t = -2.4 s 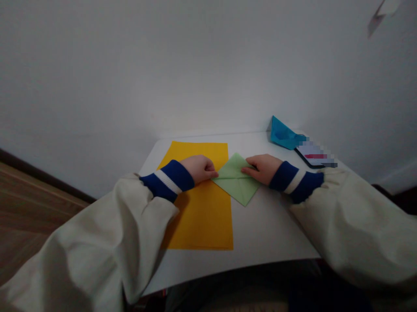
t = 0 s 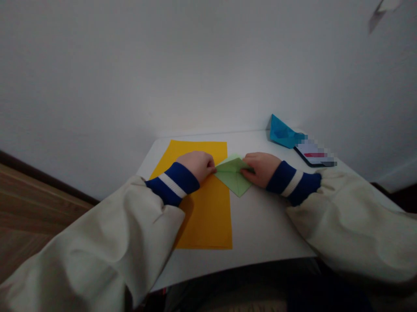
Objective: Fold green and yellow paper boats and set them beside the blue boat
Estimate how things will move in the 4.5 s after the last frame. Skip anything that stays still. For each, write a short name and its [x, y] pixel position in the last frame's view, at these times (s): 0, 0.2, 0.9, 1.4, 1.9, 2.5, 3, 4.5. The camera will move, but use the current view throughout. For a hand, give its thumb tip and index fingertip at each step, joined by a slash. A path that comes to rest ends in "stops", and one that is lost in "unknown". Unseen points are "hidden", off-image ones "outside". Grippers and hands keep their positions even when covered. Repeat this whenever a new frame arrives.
right hand: [242, 171]/[245, 172] [242, 172]/[245, 172] [242, 171]/[245, 174] [243, 171]/[246, 174] [242, 169]/[245, 172] [242, 170]/[244, 173] [242, 171]/[242, 172] [251, 170]/[260, 173]

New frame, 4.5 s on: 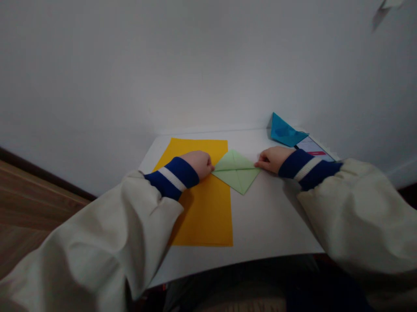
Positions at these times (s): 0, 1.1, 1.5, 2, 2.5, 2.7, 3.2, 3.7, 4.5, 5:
folded light green paper: [236, 171] [239, 172] [240, 169] [239, 170] [238, 169] [238, 170] [237, 174] [237, 174] [228, 176] [228, 176]
left hand: [212, 168]/[206, 170] [210, 169]/[212, 170] [237, 174]/[242, 155] [238, 175]/[242, 157] [234, 165]/[236, 152] [230, 164]/[236, 152] [217, 170]/[230, 161] [209, 171]/[224, 165] [227, 174]/[224, 151] [225, 169]/[223, 154]
right hand: [255, 164]/[264, 168] [256, 167]/[252, 168] [249, 160]/[250, 163] [247, 168]/[237, 171] [249, 168]/[239, 170] [249, 169]/[240, 171] [260, 170]/[255, 175] [266, 168]/[265, 171] [251, 171]/[248, 169] [248, 170]/[250, 173]

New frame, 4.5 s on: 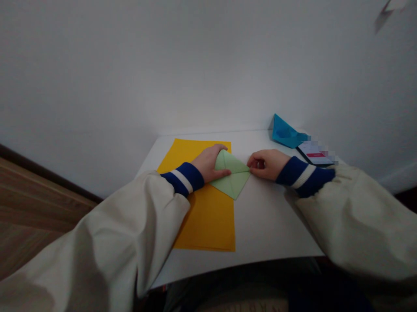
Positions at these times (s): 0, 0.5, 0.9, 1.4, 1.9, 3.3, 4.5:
folded light green paper: [230, 174] [230, 175] [230, 176] [230, 176] [230, 174] [237, 154] [233, 170]
left hand: [229, 172]/[227, 150] [227, 167]/[226, 153] [231, 168]/[235, 162] [231, 169]/[237, 161] [234, 171]/[237, 161] [227, 147]/[230, 150] [231, 191]/[236, 159]
right hand: [252, 170]/[250, 168] [249, 169]/[252, 171] [249, 169]/[252, 171] [243, 166]/[252, 168] [237, 167]/[251, 168] [248, 160]/[247, 158] [248, 176]/[233, 171]

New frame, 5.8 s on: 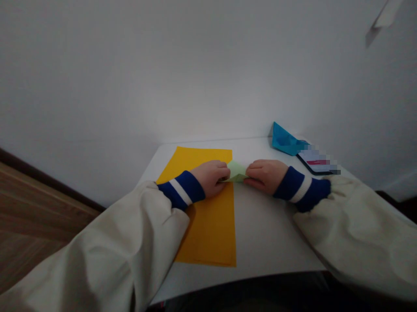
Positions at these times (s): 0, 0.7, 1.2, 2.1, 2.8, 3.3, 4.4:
left hand: [226, 182]/[225, 183] [228, 172]/[216, 178] [228, 173]/[216, 178] [224, 177]/[212, 181] [222, 180]/[209, 181] [220, 183]/[219, 176] [235, 186]/[242, 169]
right hand: [244, 180]/[247, 181] [241, 170]/[249, 175] [240, 170]/[245, 172] [241, 173]/[247, 173] [240, 173]/[246, 173] [247, 175]/[251, 174] [250, 175]/[257, 177]

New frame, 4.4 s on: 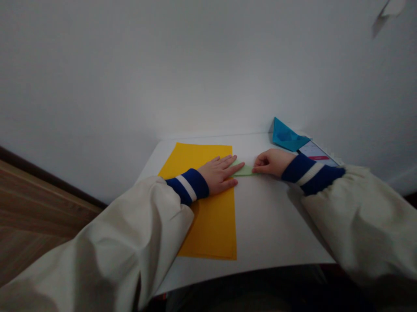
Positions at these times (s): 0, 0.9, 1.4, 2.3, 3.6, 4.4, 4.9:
left hand: [237, 182]/[243, 165] [238, 184]/[245, 169] [239, 185]/[248, 170] [238, 186]/[244, 169] [223, 175]/[232, 161] [229, 174]/[228, 165] [230, 171]/[228, 151]

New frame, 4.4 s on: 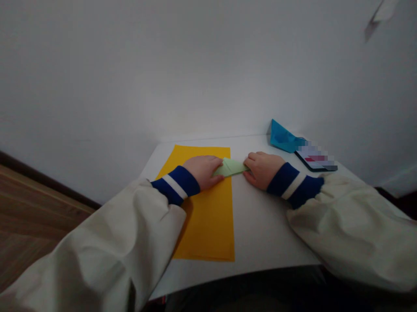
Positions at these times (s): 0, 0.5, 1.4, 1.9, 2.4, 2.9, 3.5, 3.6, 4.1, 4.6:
folded light green paper: [230, 167] [228, 166] [234, 158] [233, 162] [230, 167] [230, 169] [230, 157] [230, 156] [232, 161] [231, 166]
left hand: [224, 176]/[223, 166] [224, 173]/[223, 153] [227, 168]/[232, 152] [233, 166]/[236, 147] [218, 170]/[230, 148] [221, 167]/[232, 152] [232, 169]/[226, 143] [232, 169]/[228, 148] [231, 160]/[230, 163] [229, 161]/[226, 166]
right hand: [244, 171]/[249, 168] [240, 172]/[241, 168] [230, 169]/[230, 147] [233, 166]/[229, 141] [243, 162]/[229, 151] [246, 167]/[231, 162] [236, 174]/[235, 143] [235, 175]/[234, 150] [237, 173]/[238, 174] [234, 177]/[235, 177]

